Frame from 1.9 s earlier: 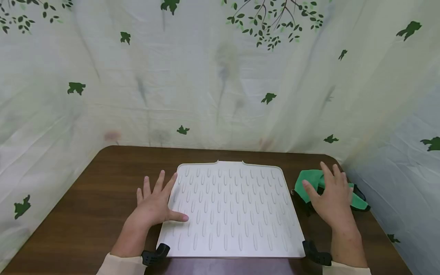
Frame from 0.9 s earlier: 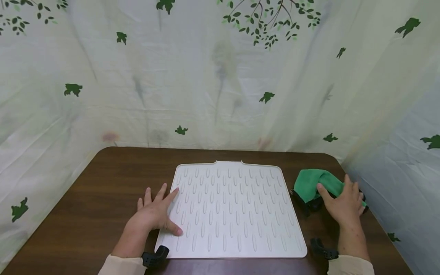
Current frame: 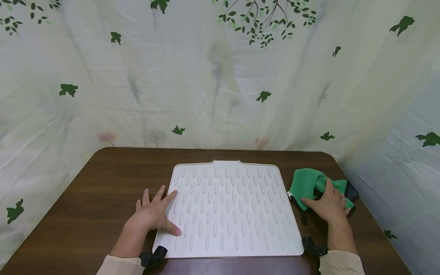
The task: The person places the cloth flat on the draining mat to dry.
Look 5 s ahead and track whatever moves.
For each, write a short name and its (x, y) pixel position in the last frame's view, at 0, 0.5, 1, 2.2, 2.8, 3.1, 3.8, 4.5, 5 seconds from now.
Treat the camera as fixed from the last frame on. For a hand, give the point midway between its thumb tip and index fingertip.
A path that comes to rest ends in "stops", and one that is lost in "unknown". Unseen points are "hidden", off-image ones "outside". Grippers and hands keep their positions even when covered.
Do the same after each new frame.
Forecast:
green cloth with black trim: (318, 189) (316, 189) (313, 189) (312, 187) (315, 184) (320, 179) (328, 171) (330, 164) (329, 162)
right hand: (309, 188) (310, 189) (310, 190) (318, 187) (320, 186) (325, 183) (333, 174) (333, 170) (330, 166)

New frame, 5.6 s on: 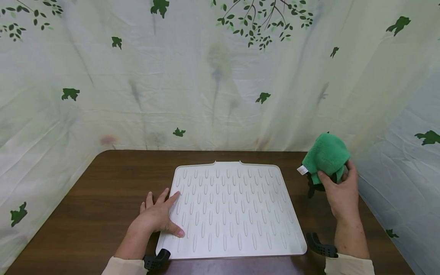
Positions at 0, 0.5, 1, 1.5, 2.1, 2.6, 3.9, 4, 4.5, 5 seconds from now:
green cloth with black trim: (326, 159) (323, 158) (316, 158) (312, 157) (304, 158) (300, 159) (293, 160) (292, 160) (286, 161) (283, 162)
right hand: (328, 164) (326, 163) (321, 161) (316, 160) (308, 159) (305, 159) (298, 161) (297, 161) (292, 162) (289, 163)

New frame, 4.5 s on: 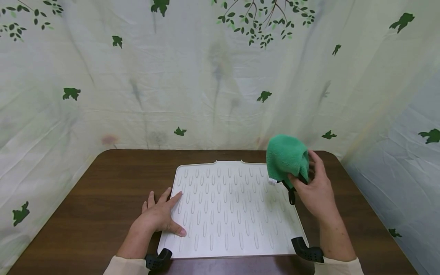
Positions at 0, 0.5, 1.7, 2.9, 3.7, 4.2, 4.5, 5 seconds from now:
green cloth with black trim: (287, 160) (285, 161) (276, 164) (263, 168) (257, 171) (255, 173) (252, 173) (250, 175)
right hand: (293, 161) (290, 162) (282, 164) (271, 168) (265, 171) (262, 172) (260, 173) (258, 174)

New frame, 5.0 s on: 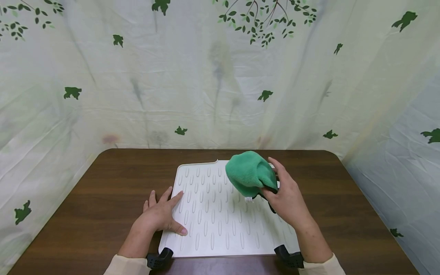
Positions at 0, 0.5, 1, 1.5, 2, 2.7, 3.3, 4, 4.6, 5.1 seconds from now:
green cloth with black trim: (251, 174) (250, 175) (247, 177) (244, 179) (240, 182) (239, 182) (237, 185) (235, 187) (234, 192) (233, 199)
right hand: (259, 173) (258, 174) (254, 176) (251, 178) (248, 180) (247, 181) (245, 182) (243, 184) (242, 187) (240, 187)

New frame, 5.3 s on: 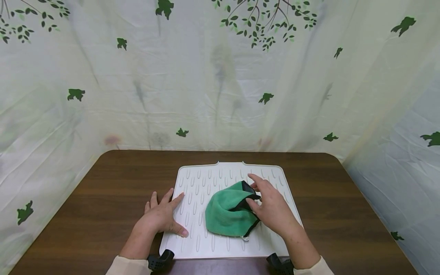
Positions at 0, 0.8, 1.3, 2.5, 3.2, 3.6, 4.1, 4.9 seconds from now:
right hand: (241, 187) (242, 197) (237, 208) (247, 194) (238, 206) (229, 208) (258, 193) (256, 204)

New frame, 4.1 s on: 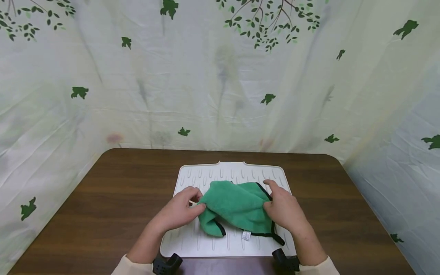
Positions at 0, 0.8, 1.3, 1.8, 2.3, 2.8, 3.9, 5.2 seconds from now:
green cloth with black trim: (237, 208) (239, 216) (235, 202) (231, 214) (232, 214) (231, 210) (231, 208) (232, 205)
left hand: (198, 205) (206, 215) (183, 195) (189, 195) (191, 188) (184, 205) (192, 175) (183, 207)
right hand: (259, 193) (257, 203) (268, 191) (262, 194) (263, 190) (262, 205) (259, 182) (267, 213)

